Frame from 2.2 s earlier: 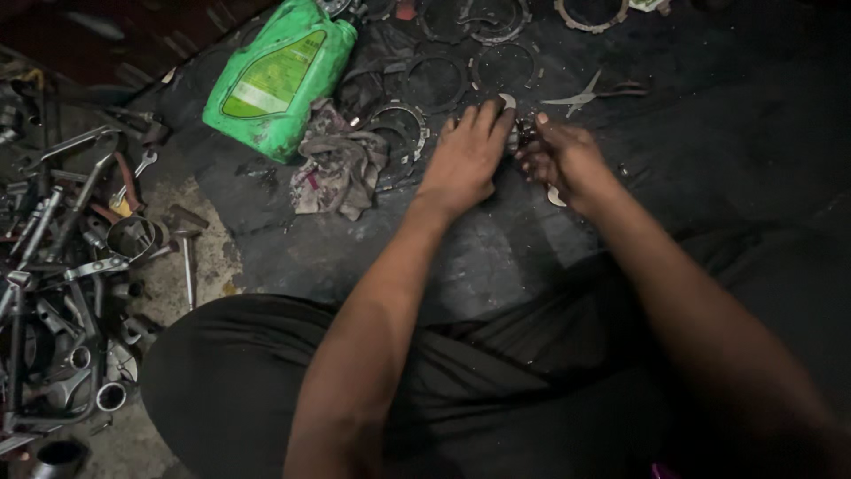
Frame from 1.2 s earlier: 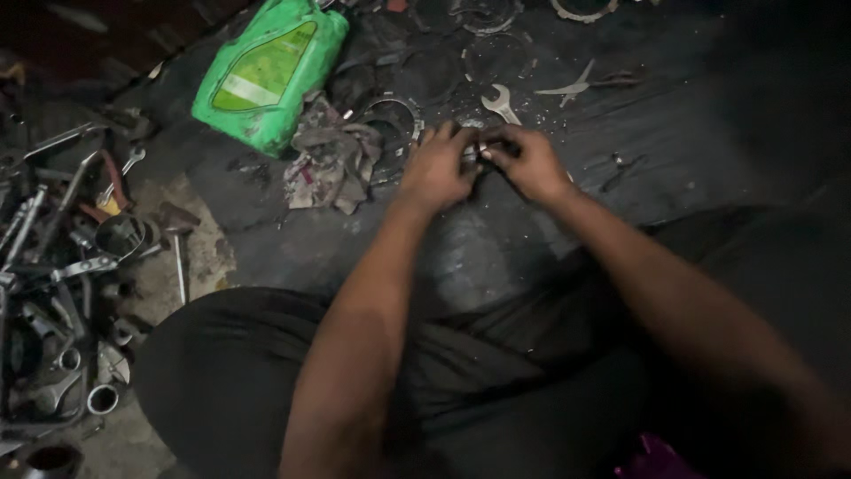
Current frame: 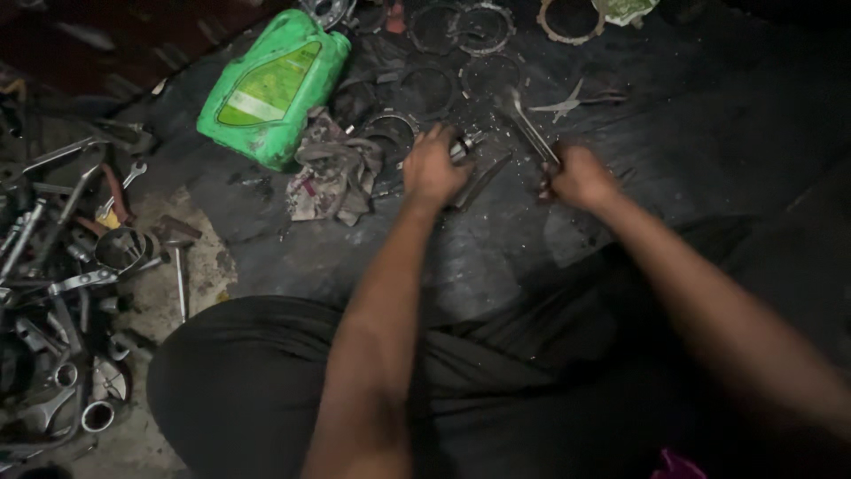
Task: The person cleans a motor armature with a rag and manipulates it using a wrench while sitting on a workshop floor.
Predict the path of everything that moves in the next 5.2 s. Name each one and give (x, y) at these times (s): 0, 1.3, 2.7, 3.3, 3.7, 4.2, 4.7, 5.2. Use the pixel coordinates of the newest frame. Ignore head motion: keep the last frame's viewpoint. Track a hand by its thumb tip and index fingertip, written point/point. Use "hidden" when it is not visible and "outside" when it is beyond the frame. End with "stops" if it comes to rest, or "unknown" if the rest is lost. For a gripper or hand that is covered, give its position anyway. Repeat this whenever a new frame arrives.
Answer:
silver open-ended wrench: (540, 144) (525, 154) (553, 169) (544, 175) stops
motor armature: (453, 152) (452, 148) (457, 155) (511, 155) (517, 156) (523, 159) (531, 170) (530, 174)
left hand: (471, 166)/(455, 126) (470, 162)/(455, 133) (465, 167)/(458, 127) (504, 172)/(504, 139) (504, 175)/(520, 132) (514, 171)/(529, 136) (519, 176)/(536, 153) (525, 190)/(536, 139)
right hand: (544, 167)/(546, 169) (534, 185)/(535, 185) (548, 169)/(562, 147) (523, 160)/(528, 150) (525, 159)/(529, 147) (527, 163)/(530, 138) (535, 159)/(528, 161) (535, 156)/(527, 163)

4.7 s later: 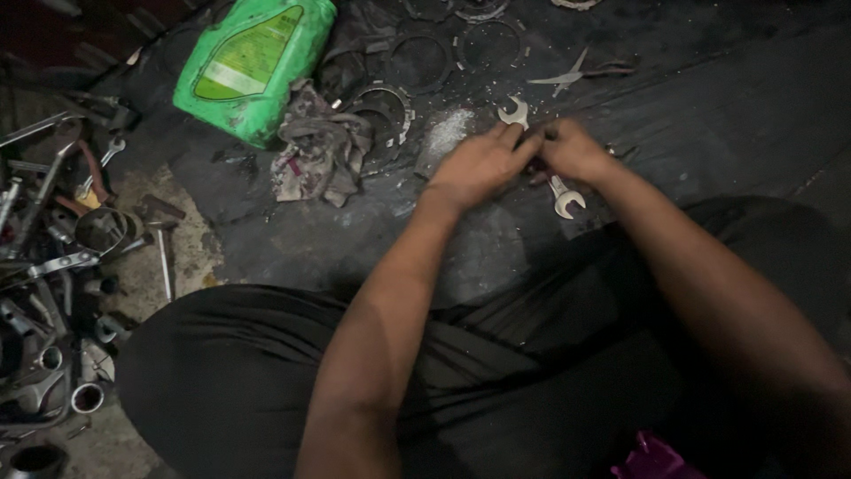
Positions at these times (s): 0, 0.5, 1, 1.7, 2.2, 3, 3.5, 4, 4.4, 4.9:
motor armature: (529, 154) (528, 159) (516, 148) (517, 142) (460, 125) (444, 135) (437, 151) stops
stained grey rag: (320, 149) (320, 149) (320, 149) (320, 149) (320, 149) (320, 149) (322, 137) (400, 150) (409, 150) (396, 148)
left hand: (515, 163)/(534, 137) (521, 178)/(534, 122) (517, 166)/(523, 113) (518, 163)/(522, 105) (475, 137)/(453, 79) (464, 138)/(443, 115) (329, 141)/(298, 130) (440, 86)/(440, 79) (478, 121)/(476, 76) (496, 117)/(466, 70)
right hand: (533, 141)/(526, 143) (534, 139)/(525, 146) (523, 152)/(517, 139) (532, 140)/(535, 126) (555, 114)/(560, 108) (515, 173)/(513, 170) (526, 155)/(516, 153) (533, 113)/(537, 110) (536, 120)/(522, 108) (528, 128)/(521, 113)

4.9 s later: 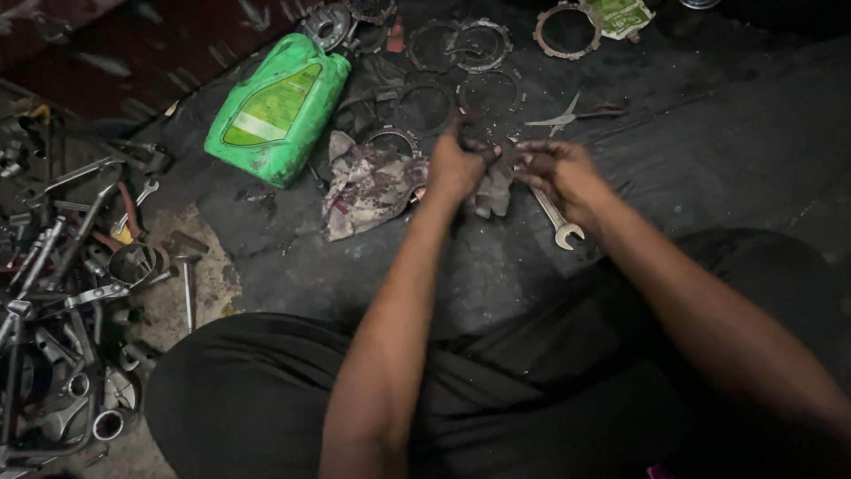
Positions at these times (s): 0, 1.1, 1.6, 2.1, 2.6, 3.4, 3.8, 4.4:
left hand: (498, 154)/(469, 113) (499, 167)/(500, 150) (496, 153)/(494, 135) (503, 165)/(506, 146) (516, 176)/(515, 153) (520, 181)/(520, 138) (521, 137)/(511, 140) (537, 153)/(522, 149)
right hand: (528, 163)/(521, 150) (526, 157)/(517, 152) (527, 153)/(528, 144) (528, 158)/(524, 145) (529, 163)/(531, 148) (529, 167)/(537, 150) (532, 151)/(541, 142) (540, 144)/(537, 148)

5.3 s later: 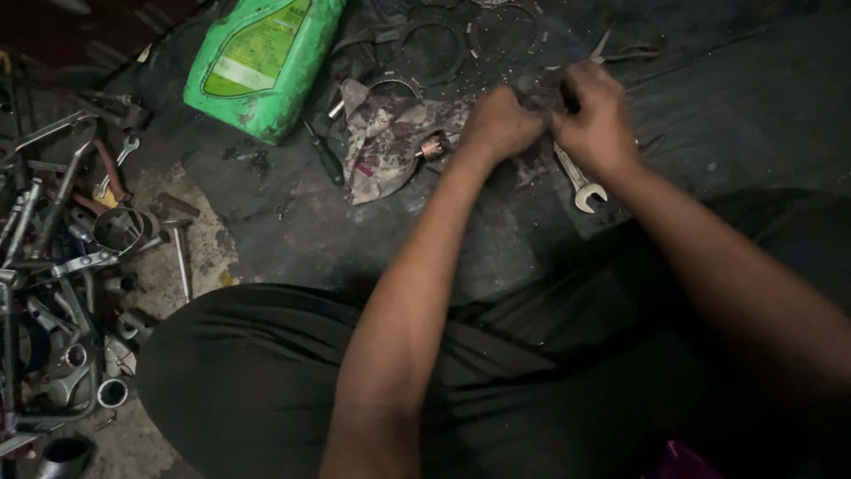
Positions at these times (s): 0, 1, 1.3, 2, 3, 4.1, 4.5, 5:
stained grey rag: (419, 133) (418, 137) (418, 136) (420, 131) (408, 130) (414, 137) (437, 126) (314, 153)
left hand: (545, 117)/(522, 112) (541, 112)/(522, 107) (547, 108)/(526, 101) (557, 92)/(531, 75) (524, 103)/(513, 84) (521, 115)/(538, 61) (463, 88)/(457, 65) (320, 92)/(288, 1)
right hand: (556, 104)/(559, 89) (550, 97)/(547, 75) (553, 99)/(560, 66) (565, 85)/(572, 61) (543, 97)/(544, 85) (552, 90)/(538, 94) (629, 61)/(622, 59) (638, 60)/(628, 55)

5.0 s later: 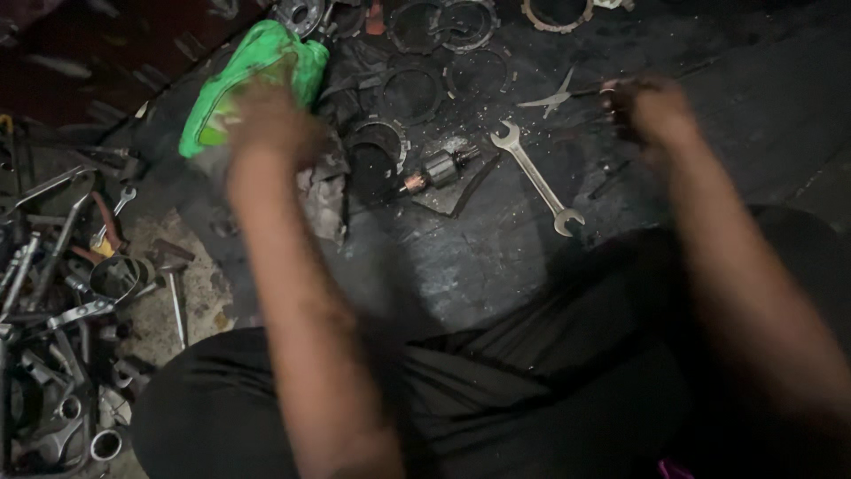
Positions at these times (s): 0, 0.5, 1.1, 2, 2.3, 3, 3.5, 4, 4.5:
silver open-ended wrench: (536, 178) (536, 178) (536, 178) (539, 182) (541, 187) (513, 213) (546, 141) (537, 202) (523, 183)
motor armature: (439, 169) (454, 153) (444, 155) (437, 170) (438, 174) (438, 172) (440, 176) stops
stained grey rag: (308, 184) (281, 176) stops
left hand: (313, 129)/(281, 47) (431, 152)/(427, 147) (444, 175)/(434, 153) (459, 171)/(429, 140) (456, 187)/(433, 138) (462, 182)/(426, 136) (457, 189)/(426, 144) (458, 172)/(431, 139) (457, 184)/(432, 142)
right hand: (613, 90)/(604, 85) (655, 146)/(648, 126) (550, 194)/(571, 198) (558, 186)/(564, 179) (552, 186)/(558, 180) (527, 185)/(530, 182) (545, 150)/(543, 142) (544, 167)/(541, 173) (538, 169)/(534, 177)

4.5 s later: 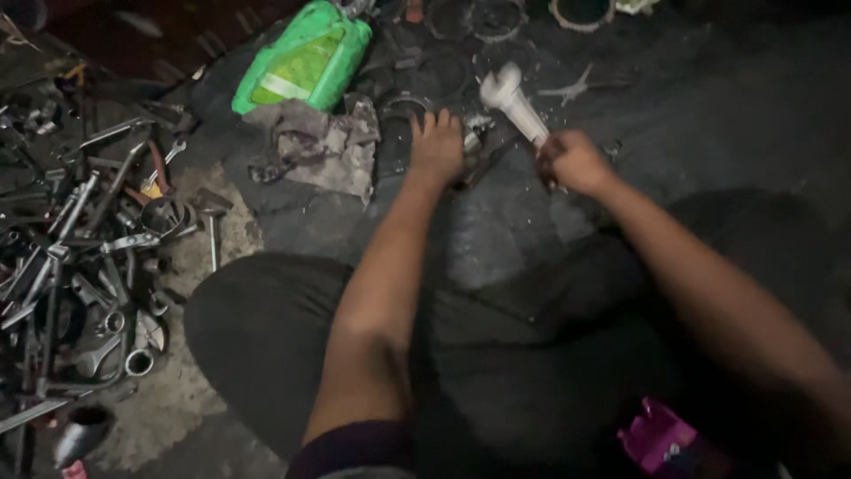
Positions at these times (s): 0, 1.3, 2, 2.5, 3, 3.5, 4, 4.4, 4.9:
silver open-ended wrench: (535, 133) (547, 119) (538, 133) (538, 132) (551, 110) (528, 152) (528, 123) (543, 118) (523, 142)
left hand: (474, 157)/(455, 118) (477, 163)/(457, 120) (473, 158)/(464, 121) (476, 154)/(463, 122) (462, 138)/(460, 111) (463, 143)/(459, 111) (466, 146)/(457, 109) (466, 139)/(460, 117) (477, 147)/(460, 113)
right hand: (547, 149)/(544, 156) (544, 127)/(545, 141) (535, 134)/(539, 137) (533, 142)/(540, 139) (545, 132)/(551, 129) (526, 148)/(531, 157) (530, 132)/(538, 140) (544, 124)/(549, 131) (526, 138)/(533, 148)

